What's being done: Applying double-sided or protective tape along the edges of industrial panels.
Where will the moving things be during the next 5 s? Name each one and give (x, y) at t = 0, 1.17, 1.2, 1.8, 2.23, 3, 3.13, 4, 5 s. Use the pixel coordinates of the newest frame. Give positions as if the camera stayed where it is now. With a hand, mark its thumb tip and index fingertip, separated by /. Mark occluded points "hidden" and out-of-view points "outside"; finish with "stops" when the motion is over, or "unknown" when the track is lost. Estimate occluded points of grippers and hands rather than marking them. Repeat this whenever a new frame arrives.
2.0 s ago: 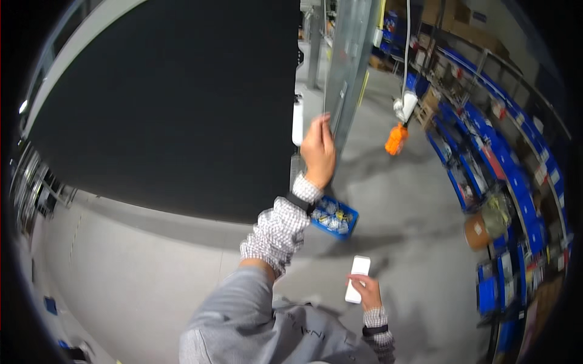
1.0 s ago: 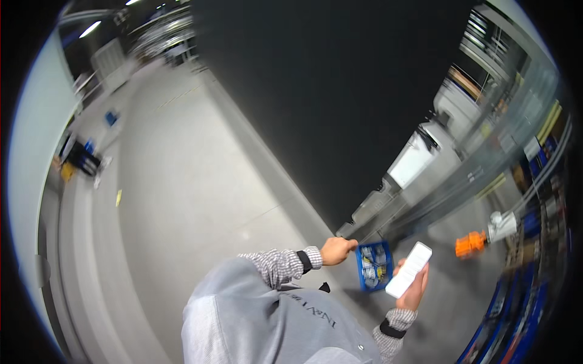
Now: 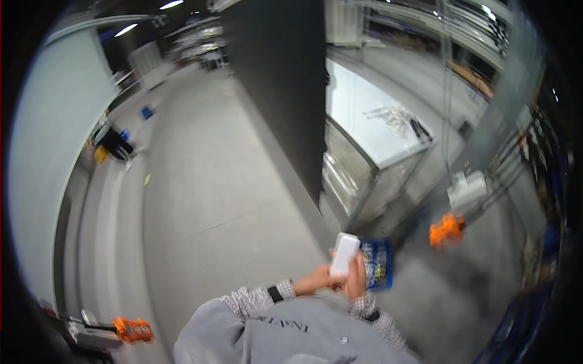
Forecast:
white remote control: (344, 256) (375, 287) (375, 287) (384, 313) (392, 300) (401, 298) (403, 295) (405, 294) (410, 292)
orange pendant hoist controller: (446, 231) (430, 199) (430, 199) (449, 222) (443, 200) (441, 192) (442, 193) (449, 198) (450, 202)
left hand: (344, 276)/(347, 276) (391, 305)/(385, 294) (390, 306)/(383, 294) (390, 330)/(392, 326) (406, 309)/(404, 304) (417, 299)/(412, 294) (418, 296)/(414, 293) (417, 293)/(412, 289) (427, 292)/(417, 286)
right hand: (353, 257)/(346, 247) (428, 202)/(438, 188) (428, 202)/(438, 189) (441, 223)/(458, 211) (435, 206)/(445, 192) (437, 200)/(440, 185) (438, 202)/(440, 187) (444, 207)/(447, 193) (446, 210)/(450, 196)

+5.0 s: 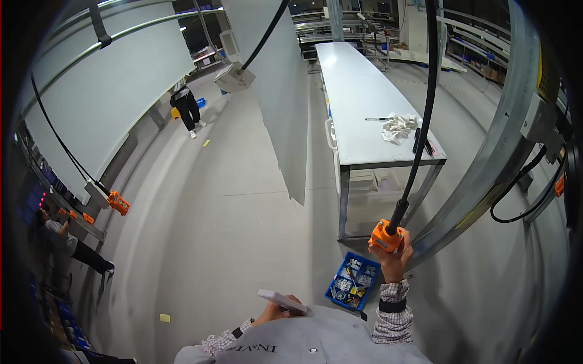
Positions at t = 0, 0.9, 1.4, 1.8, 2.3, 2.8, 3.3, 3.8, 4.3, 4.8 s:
white remote control: (282, 302) (283, 304) (287, 301) (294, 294) (294, 296) (293, 301) (292, 296) (281, 286) (291, 275) (287, 257)
orange pendant hoist controller: (386, 237) (377, 241) (367, 249) (377, 248) (378, 246) (375, 250) (379, 243) (373, 243) (379, 243) (390, 251)
left hand: (298, 316)/(301, 306) (300, 313)/(303, 307) (301, 310)/(304, 304) (305, 311)/(307, 303) (299, 309)/(302, 298) (298, 313)/(302, 301) (305, 307)/(307, 297) (298, 297)/(300, 288) (294, 288)/(298, 274) (277, 264)/(297, 268)
right hand: (372, 242)/(391, 228) (362, 249)/(378, 233) (352, 262)/(368, 243) (362, 257)/(378, 240) (363, 254)/(380, 238) (362, 258)/(378, 242) (366, 252)/(384, 234) (360, 251)/(376, 235) (364, 251)/(381, 235) (375, 256)/(398, 237)

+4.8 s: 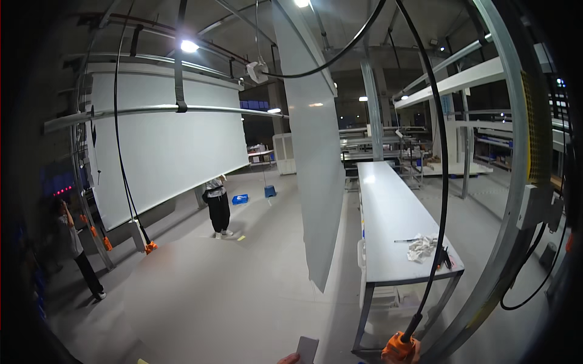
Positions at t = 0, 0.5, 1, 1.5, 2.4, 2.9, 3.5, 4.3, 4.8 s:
white remote control: (306, 351) (307, 310) (269, 269) (224, 273) (210, 275) (199, 282) (207, 289) (217, 290) (218, 292)
orange pendant hoist controller: (400, 349) (407, 346) (362, 338) (304, 315) (267, 299) (257, 299) (272, 309) stops
left hand: (297, 355)/(313, 362) (298, 314)/(312, 313) (264, 269)/(274, 264) (220, 272)/(230, 272) (206, 274)/(215, 274) (195, 283)/(203, 281) (202, 287)/(210, 289) (211, 287)/(223, 289) (214, 291)/(223, 291)
right hand: (387, 354)/(408, 338) (405, 349)/(420, 336) (387, 351)/(413, 336) (344, 334)/(364, 322) (320, 322)/(339, 312) (317, 319)/(334, 310) (320, 326)/(341, 317) (319, 328)/(342, 319) (324, 330)/(344, 322)

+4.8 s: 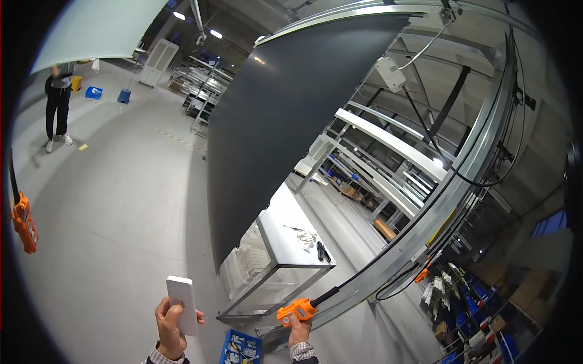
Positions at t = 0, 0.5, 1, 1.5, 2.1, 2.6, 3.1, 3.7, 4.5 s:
white remote control: (182, 305) (191, 310) (191, 311) (186, 321) (135, 298) (153, 299) (155, 278) (158, 240) (199, 219)
orange pendant hoist controller: (296, 312) (302, 316) (302, 315) (300, 323) (318, 315) (336, 308) stops
thin white blind cord: hidden hidden hidden hidden hidden hidden (350, 97) (345, 123) (295, 148)
left hand: (177, 306)/(185, 299) (187, 312)/(191, 306) (187, 312)/(192, 307) (183, 318)/(189, 313) (126, 295)/(140, 295) (146, 294)/(152, 292) (153, 274)/(157, 271) (156, 260)/(157, 247) (196, 218)/(205, 217)
right hand: (289, 314)/(302, 304) (292, 317)/(307, 307) (293, 316)/(307, 306) (294, 322)/(307, 311) (322, 312)/(328, 306) (294, 333)/(297, 332) (323, 135)/(335, 134) (333, 149)/(325, 150) (283, 189)/(281, 189)

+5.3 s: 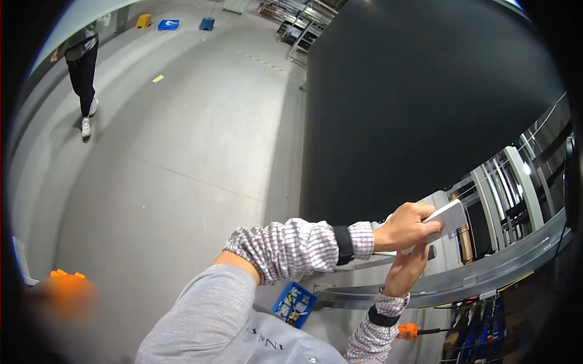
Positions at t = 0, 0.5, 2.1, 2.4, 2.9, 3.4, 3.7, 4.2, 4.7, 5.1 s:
white remote control: (439, 225) (431, 231) hidden hidden hidden hidden hidden hidden hidden (560, 162)
thin white blind cord: (466, 186) (472, 188) (507, 160) (502, 155) (502, 160) (500, 164) (497, 168) (492, 173) (486, 176) (485, 174)
left hand: (440, 225)/(433, 228) (436, 229)/(428, 226) (424, 226)/(432, 229) (419, 229)/(429, 232) (417, 237)/(423, 240) (420, 241)/(426, 243) (422, 245)/(427, 245) (409, 250)/(417, 254) (388, 264)/(395, 265) (399, 256)/(405, 256)

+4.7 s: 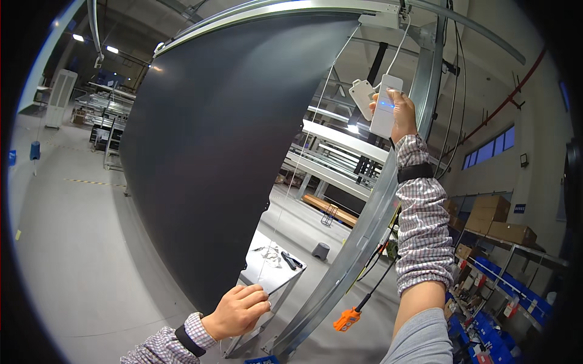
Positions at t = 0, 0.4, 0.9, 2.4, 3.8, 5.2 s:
white remote control: (386, 106) (360, 114) (348, 134) (301, 329) (268, 347) (255, 328)
orange pendant hoist controller: (346, 319) (346, 319) (346, 319) (346, 319) (344, 284) (322, 245)
thin white blind cord: (291, 185) (289, 185) (278, 191) (249, 275) hidden hidden
left hand: (263, 310)/(268, 306) (262, 300)/(265, 297) (261, 293)/(264, 290) (248, 344)/(241, 335) (294, 356)/(275, 354) (273, 334)/(258, 332)
right hand: (392, 90)/(385, 89) (367, 104)/(352, 101) (356, 133)/(344, 118) (306, 315)/(292, 319) (338, 290)/(345, 282) (311, 260)/(315, 251)

